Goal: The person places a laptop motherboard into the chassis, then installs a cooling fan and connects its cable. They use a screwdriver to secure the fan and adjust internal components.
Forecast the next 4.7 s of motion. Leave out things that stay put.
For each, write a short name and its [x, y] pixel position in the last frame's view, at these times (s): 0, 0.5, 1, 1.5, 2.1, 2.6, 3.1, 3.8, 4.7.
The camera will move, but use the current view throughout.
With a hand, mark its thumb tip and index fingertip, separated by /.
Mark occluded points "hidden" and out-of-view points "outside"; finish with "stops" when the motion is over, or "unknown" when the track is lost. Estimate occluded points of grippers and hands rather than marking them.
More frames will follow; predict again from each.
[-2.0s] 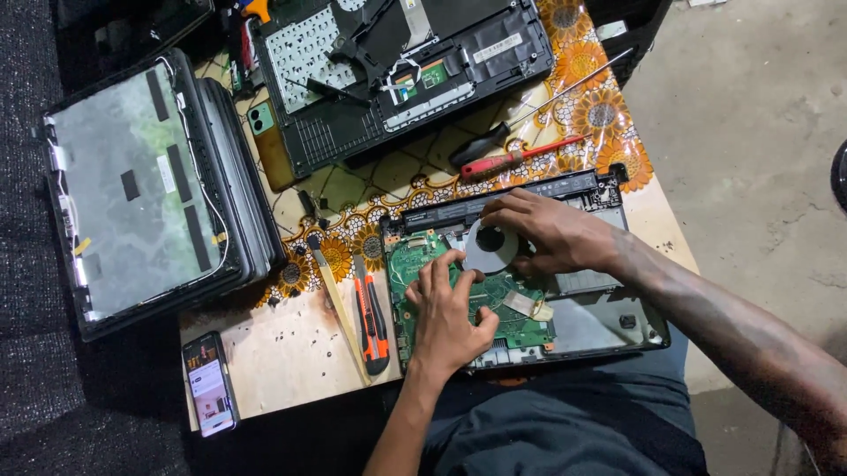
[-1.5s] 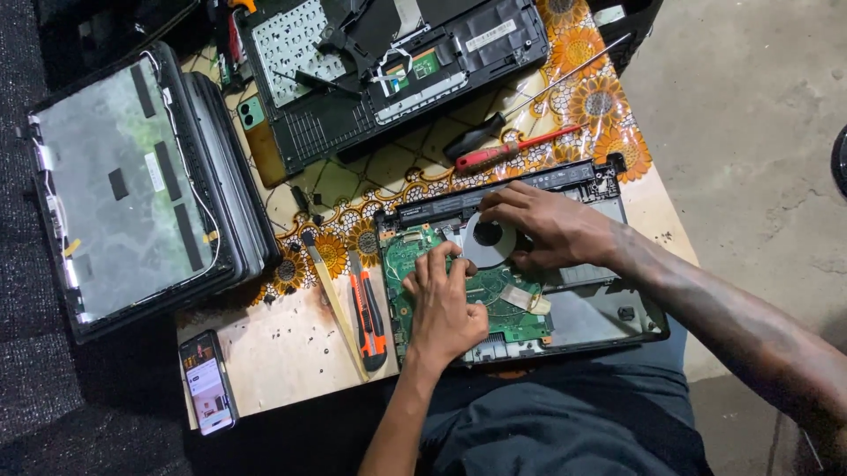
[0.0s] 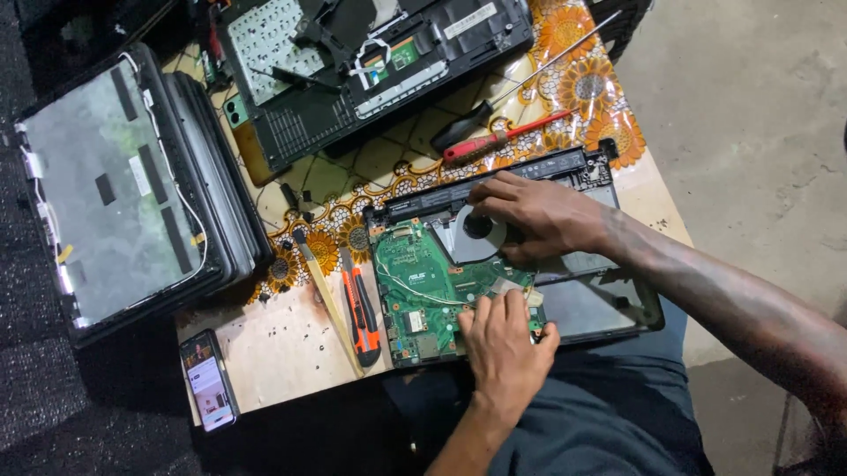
left hand: [548, 323]/[523, 313] [544, 330]/[532, 315] [540, 331]/[537, 320] [545, 330]/[539, 320] [540, 329]/[532, 324] [467, 254]/[451, 219] [482, 265]/[452, 218] stops
right hand: [506, 250]/[474, 216] [505, 251]/[474, 220] [502, 253]/[471, 221] [503, 250]/[468, 218] [494, 253]/[470, 227] [513, 232]/[503, 202] [495, 246]/[490, 209] stops

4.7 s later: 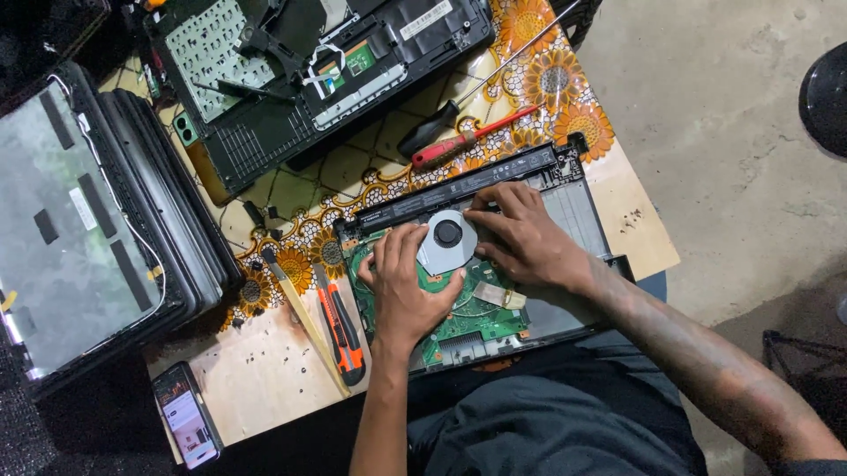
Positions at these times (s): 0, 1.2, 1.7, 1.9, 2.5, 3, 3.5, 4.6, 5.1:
red screwdriver: [467, 139] [453, 145] [502, 135] [507, 153] [486, 170] [474, 179] [444, 195] [435, 191] [430, 198]
left hand: [458, 273]/[429, 231] [479, 268]/[447, 235] [477, 269]/[445, 228] [470, 272]/[445, 228] [475, 272]/[459, 236] [472, 271]/[458, 238] [469, 273]/[454, 236] [473, 272]/[450, 219] [472, 272]/[449, 221]
right hand: [477, 251]/[467, 220] [451, 156]/[444, 142] [484, 160]/[490, 130] [483, 183]/[531, 112] [475, 188]/[498, 130] [462, 195]/[477, 141] [450, 206]/[429, 181] [416, 212]/[431, 197] [403, 207]/[420, 212]

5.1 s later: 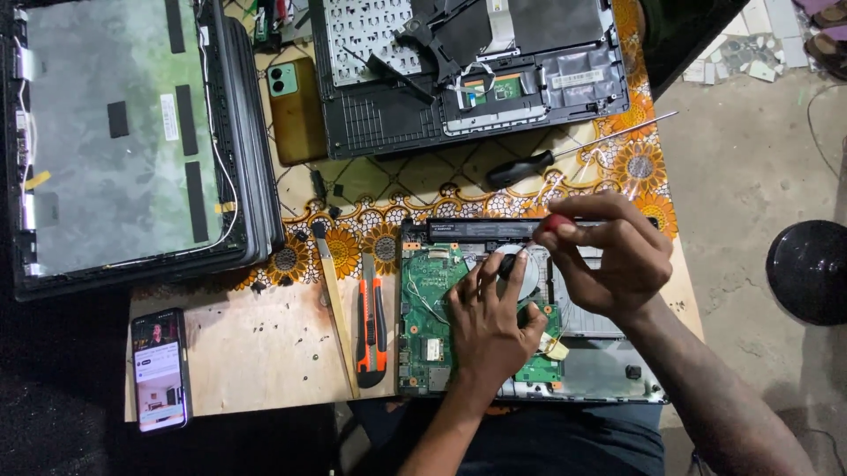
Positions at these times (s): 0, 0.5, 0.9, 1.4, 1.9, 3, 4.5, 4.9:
red screwdriver: [551, 230] [556, 233] [541, 231] [564, 265] [579, 289] [570, 282] hidden hidden
left hand: [527, 311]/[523, 256] [527, 310]/[523, 255] [529, 315]/[523, 261] [439, 274]/[441, 254] [442, 277]/[446, 261] [443, 277]/[446, 267] [442, 276]/[445, 261] [446, 261]/[445, 259]
right hand: [539, 230]/[555, 240] [541, 237]/[554, 239] [527, 229]/[531, 231] [500, 262]/[491, 251] [470, 263]/[460, 259] [461, 264]/[463, 262] [464, 264]/[458, 259] [573, 288]/[568, 274]

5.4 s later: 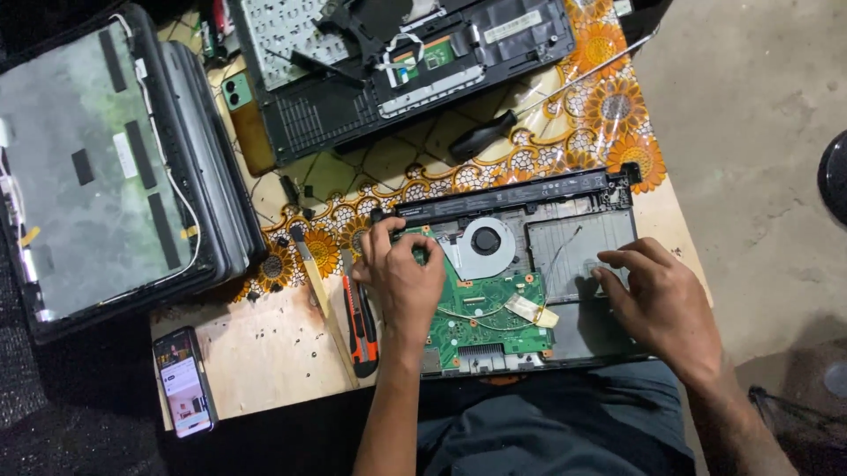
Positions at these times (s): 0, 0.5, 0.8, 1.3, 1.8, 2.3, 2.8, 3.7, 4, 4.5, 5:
red screwdriver: hidden hidden hidden hidden [661, 297] [673, 304] [631, 346] [550, 425] [527, 440] [559, 390] [484, 168]
left hand: [427, 247]/[427, 251] [428, 244]/[425, 246] [426, 241]/[425, 246] [502, 263]/[486, 232] [508, 266]/[486, 228] [508, 268]/[486, 229] [496, 282]/[488, 256] [495, 297]/[491, 278] stops
right hand: [599, 274]/[599, 258] [607, 270]/[608, 257] [615, 275]/[618, 262] [607, 291]/[609, 275] [614, 289]/[613, 276] [626, 291]/[627, 274] [613, 302]/[610, 292] [537, 414]/[512, 402] [516, 451]/[512, 437] [565, 371]/[546, 351] [505, 184]/[515, 162]

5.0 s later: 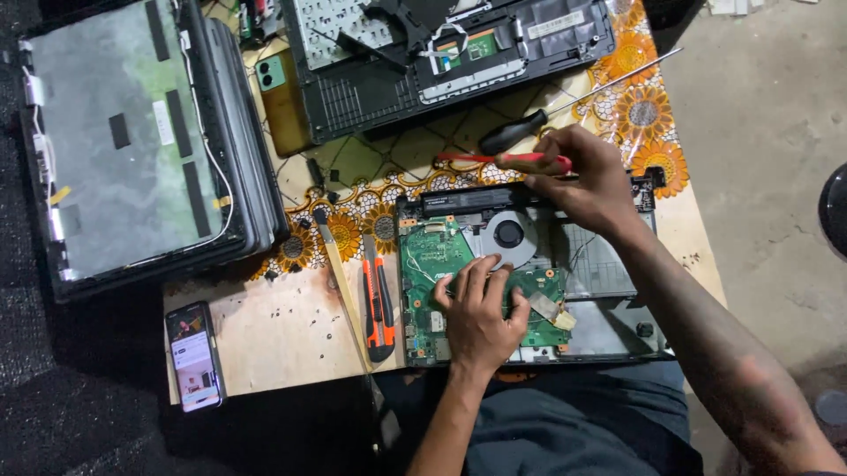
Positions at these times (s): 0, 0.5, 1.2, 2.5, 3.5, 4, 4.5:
red screwdriver: [513, 160] [482, 165] stops
left hand: [512, 292]/[510, 271] [508, 290]/[509, 270] [467, 289]/[467, 274] [405, 248]/[407, 225] [454, 338]/[428, 308] [468, 343]/[436, 308] [383, 340]/[376, 325]
right hand: [532, 178]/[544, 157] [523, 174]/[519, 163] [642, 237]/[652, 229] [632, 265]/[638, 255] [641, 274]/[651, 273] [564, 341]/[576, 328] [574, 336]/[575, 327]

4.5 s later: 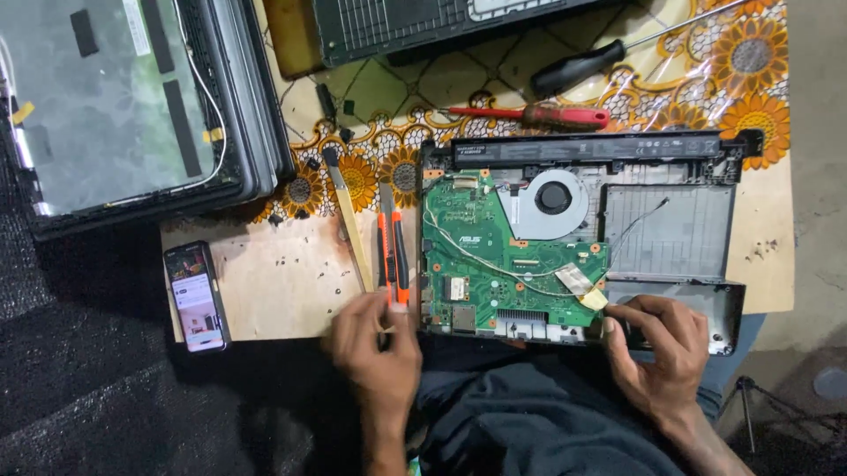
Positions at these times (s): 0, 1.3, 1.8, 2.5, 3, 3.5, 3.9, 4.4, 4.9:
left hand: [394, 307]/[388, 290] [332, 293]/[334, 290] [358, 302]/[345, 291] [445, 304]/[439, 291] [309, 306]/[314, 296] [314, 301]/[306, 291] stops

